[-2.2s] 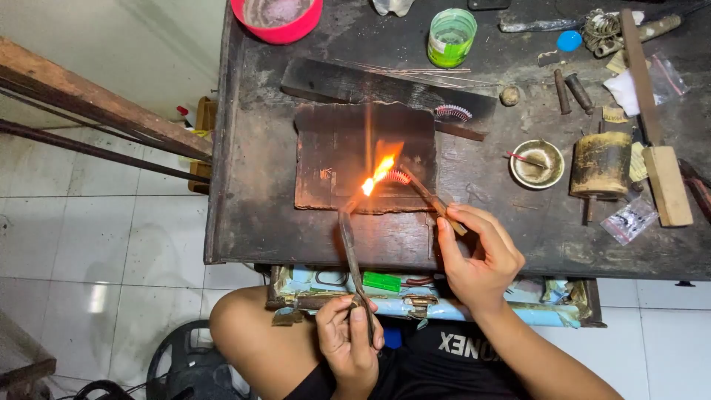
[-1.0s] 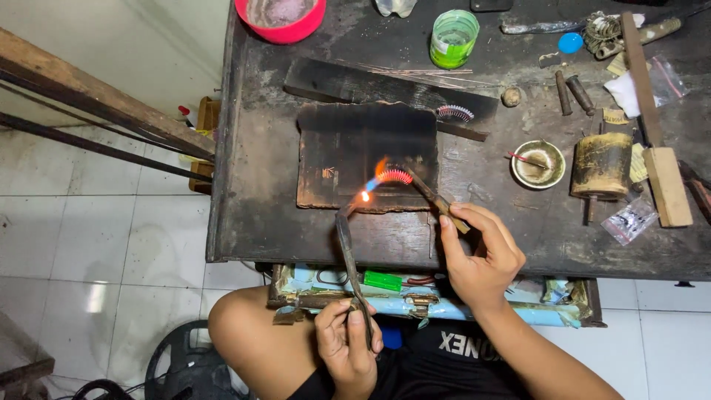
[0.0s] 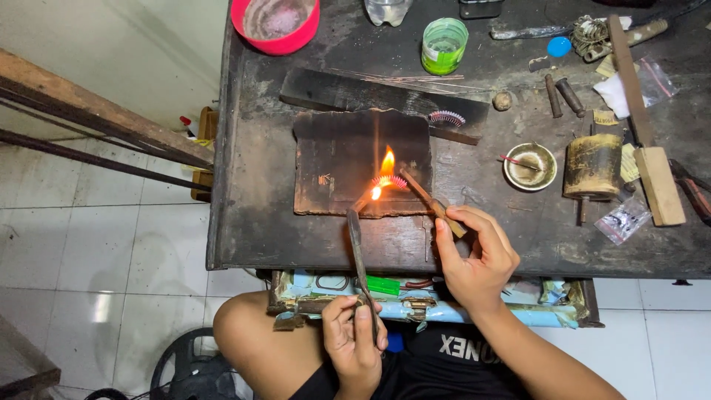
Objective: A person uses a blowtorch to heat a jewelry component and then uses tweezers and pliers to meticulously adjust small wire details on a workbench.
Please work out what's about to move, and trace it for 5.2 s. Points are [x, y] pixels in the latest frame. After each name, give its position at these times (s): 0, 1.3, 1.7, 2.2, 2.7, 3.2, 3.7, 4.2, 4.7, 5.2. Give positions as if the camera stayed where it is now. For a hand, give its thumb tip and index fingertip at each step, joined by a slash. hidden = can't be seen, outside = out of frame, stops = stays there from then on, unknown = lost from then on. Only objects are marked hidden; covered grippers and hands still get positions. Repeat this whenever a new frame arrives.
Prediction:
gas blowtorch with hose: [360, 267] [365, 269] [73, 261] [56, 143] [208, 139] hidden hidden hidden hidden hidden
wooden-handled soldering pick: [433, 204] [433, 205] [433, 203] [435, 204] [422, 213] [434, 211] [497, 229] [488, 220] stops
metal tweezers: hidden hidden hidden hidden hidden hidden [472, 303] [472, 303] [462, 362] [472, 345]
light blue workbench drawer: [433, 301] [433, 301] [433, 301] [433, 301] [433, 301] [433, 301] [433, 301] [422, 304] [423, 342] [425, 340]
left hand: [366, 313]/[355, 298] [368, 310]/[357, 296] [105, 292]/[83, 295] [68, 181]/[37, 149] [192, 177]/[185, 175] [215, 192]/[216, 192] [241, 336]/[238, 334] [419, 339]/[415, 309] outside/[410, 381] [463, 353]/[466, 338]
right hand: [442, 224]/[453, 212] [444, 225]/[457, 213] [449, 224]/[462, 212] [453, 224]/[466, 214] [443, 228]/[453, 215] [455, 232]/[467, 218] [510, 259]/[528, 247] [462, 328]/[469, 327] [485, 373]/[479, 363] [488, 355]/[478, 330]

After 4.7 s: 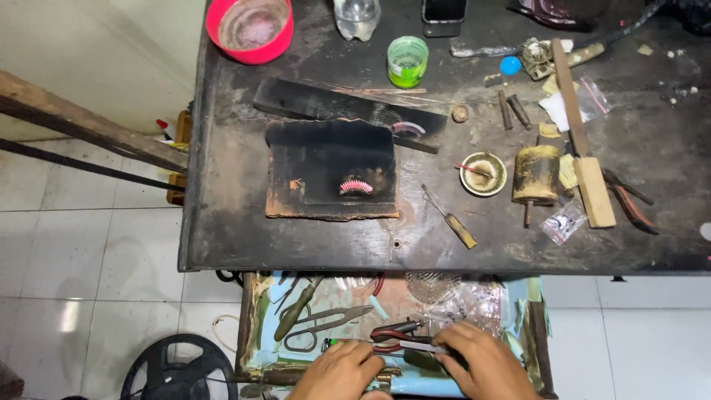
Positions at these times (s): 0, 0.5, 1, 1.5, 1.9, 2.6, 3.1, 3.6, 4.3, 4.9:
metal tweezers: [423, 347] [424, 321] [317, 196] [307, 199] [311, 197] [312, 200] [310, 202] [320, 197] [320, 194] [316, 203]
left hand: [392, 399]/[376, 367] [414, 326]/[417, 313] [302, 211]/[309, 201] [303, 208]/[304, 201] [307, 207]/[308, 200] [306, 208]/[308, 203] [301, 210]/[303, 203] [312, 207]/[314, 199] [312, 205]/[314, 196] [308, 209]/[311, 202]
right hand: [444, 357]/[439, 348] [442, 335]/[434, 314] [378, 268]/[379, 253] [393, 251]/[397, 240] [394, 244]/[400, 235] [399, 244]/[405, 235] [405, 244]/[410, 231] [407, 243]/[412, 231] [410, 241]/[415, 230] [414, 239]/[419, 227]

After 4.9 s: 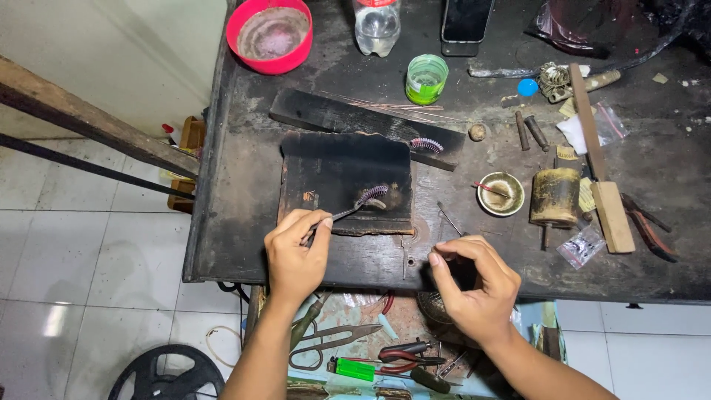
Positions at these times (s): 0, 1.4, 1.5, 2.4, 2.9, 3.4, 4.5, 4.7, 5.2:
curved wire jewelry piece: [374, 191] [379, 198] [379, 198] [391, 224] [388, 217] [388, 220] [386, 219] [387, 219] [386, 210]
metal tweezers: [334, 218] [336, 223] [336, 223] [346, 238] [342, 233] stops
left hand: [326, 224]/[328, 216] [326, 229]/[331, 224] [327, 229]/[332, 224] [334, 237]/[339, 233] [329, 235]/[334, 230] stops
right hand: [435, 259]/[442, 248] [439, 259]/[446, 250] [438, 259]/[447, 250] [459, 255]/[473, 248] stops

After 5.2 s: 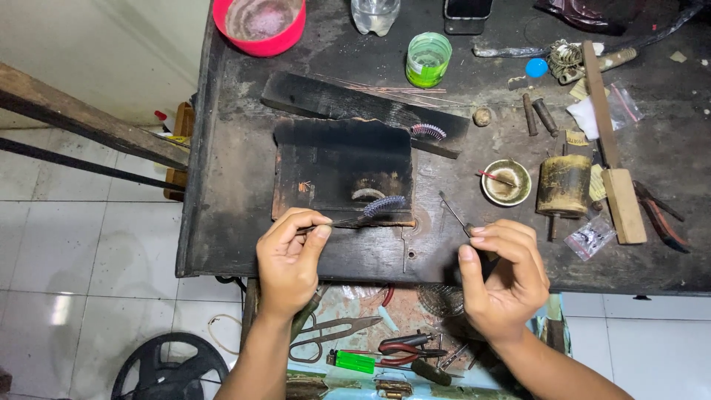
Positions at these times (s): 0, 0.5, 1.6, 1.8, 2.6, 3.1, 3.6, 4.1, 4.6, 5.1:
curved wire jewelry piece: [384, 203] [375, 195] [363, 187] [356, 181] [354, 187] [363, 192] [436, 147] [442, 121] [459, 121] [456, 121]
curved wire jewelry piece: [429, 130] [429, 130] [429, 130] [429, 130] [429, 135] [482, 207] [481, 264] [493, 263] [494, 258] [493, 257]
metal tweezers: [337, 224] [334, 222] [319, 216] [314, 213] [316, 216] [322, 219] [392, 165] [429, 143] [444, 162] [437, 135]
left hand: [326, 232]/[329, 226] [318, 229]/[317, 231] [313, 221]/[319, 221] [308, 218]/[313, 216] [305, 222]/[309, 220] [313, 228]/[315, 222] [377, 172]/[382, 174] [425, 161]/[428, 150] [433, 184]/[438, 163] [422, 150]/[430, 135]
right hand: [465, 249]/[476, 244] [464, 248]/[477, 243] [451, 208]/[467, 169] [436, 181]/[460, 114] [440, 151]/[444, 143] [499, 221]/[508, 209] [484, 272]/[482, 256] [486, 270]/[490, 252] [484, 268]/[492, 246] [486, 268]/[493, 246]

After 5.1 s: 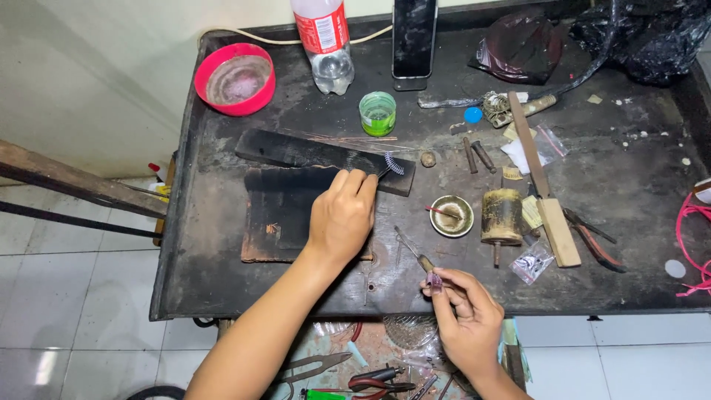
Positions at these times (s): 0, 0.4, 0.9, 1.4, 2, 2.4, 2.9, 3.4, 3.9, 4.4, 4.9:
curved wire jewelry piece: [393, 164] [390, 167] [383, 175] [382, 175] stops
curved wire jewelry piece: [434, 281] [432, 282] [432, 283] [427, 284] [415, 268] [375, 265] [373, 282] [368, 289] [356, 297] [342, 284] [349, 283]
metal tweezers: [380, 177] [374, 179] [371, 188] [373, 189] [337, 244] [344, 273] [353, 307] [361, 340] stops
left hand: [368, 190]/[373, 177] [363, 191]/[366, 178] [360, 201]/[363, 189] [366, 198]/[367, 189] [327, 256]/[327, 246] [354, 336]/[359, 329] [368, 353]/[366, 347] [352, 295]/[338, 286] [342, 299]/[329, 291] [332, 284]/[323, 277] [336, 290]/[327, 279]
right hand: [435, 293]/[439, 272] [432, 292]/[434, 274] [432, 295]/[434, 275] [428, 294]/[431, 276] [411, 282]/[416, 258] [374, 275]/[376, 255] [372, 289]/[381, 273] [369, 300]/[375, 284] [360, 308]/[366, 290] [354, 312]/[355, 282] [360, 304]/[366, 279]

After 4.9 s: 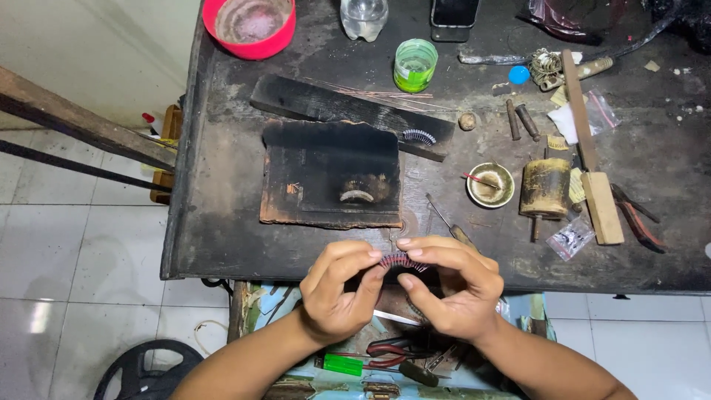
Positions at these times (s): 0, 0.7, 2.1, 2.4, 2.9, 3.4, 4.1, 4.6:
left hand: [381, 267]/[374, 254] [393, 274]/[380, 259] [389, 261]/[387, 254] [389, 262]/[387, 255] [390, 262]/[389, 255] [390, 262]/[389, 253] [382, 261]/[381, 244] [379, 271]/[375, 253]
right hand: [404, 282]/[415, 256] [414, 274]/[435, 245] [403, 269]/[410, 240] [403, 268]/[409, 240] [405, 269]/[409, 236] [406, 268]/[407, 238] [411, 258]/[416, 241] [407, 272]/[415, 254]

